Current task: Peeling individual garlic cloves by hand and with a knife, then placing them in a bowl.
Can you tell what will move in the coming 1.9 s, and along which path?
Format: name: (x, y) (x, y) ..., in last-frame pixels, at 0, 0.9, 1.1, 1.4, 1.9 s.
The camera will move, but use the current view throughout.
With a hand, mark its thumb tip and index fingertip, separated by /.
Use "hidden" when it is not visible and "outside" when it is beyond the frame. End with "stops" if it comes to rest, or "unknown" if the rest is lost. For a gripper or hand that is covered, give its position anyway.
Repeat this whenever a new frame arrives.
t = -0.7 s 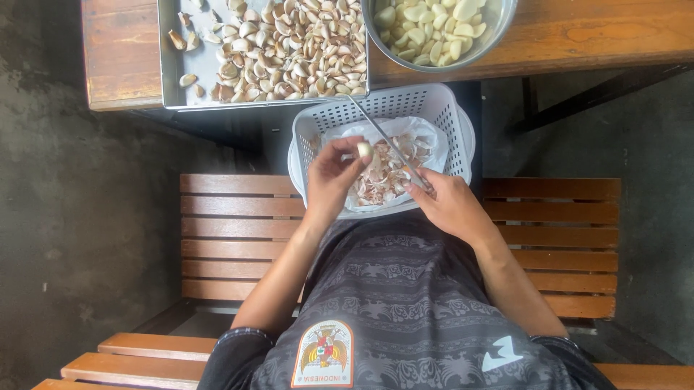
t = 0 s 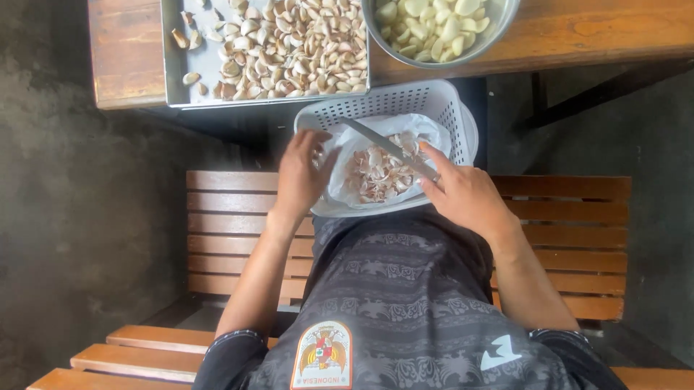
knife with wooden handle: (399, 154) (384, 176) (383, 178) (371, 197) (389, 178)
white plastic basket with bag of garlic peels: (384, 149) (383, 160) (386, 164) (365, 183) (390, 157)
left hand: (340, 148)/(332, 141) (308, 173)/(295, 152) (306, 175)/(295, 153) (280, 192)/(273, 173) (273, 156)/(254, 158)
right hand: (424, 181)/(420, 152) (423, 170)/(425, 166) (421, 164)/(430, 167) (441, 162)/(475, 110) (510, 163)/(559, 100)

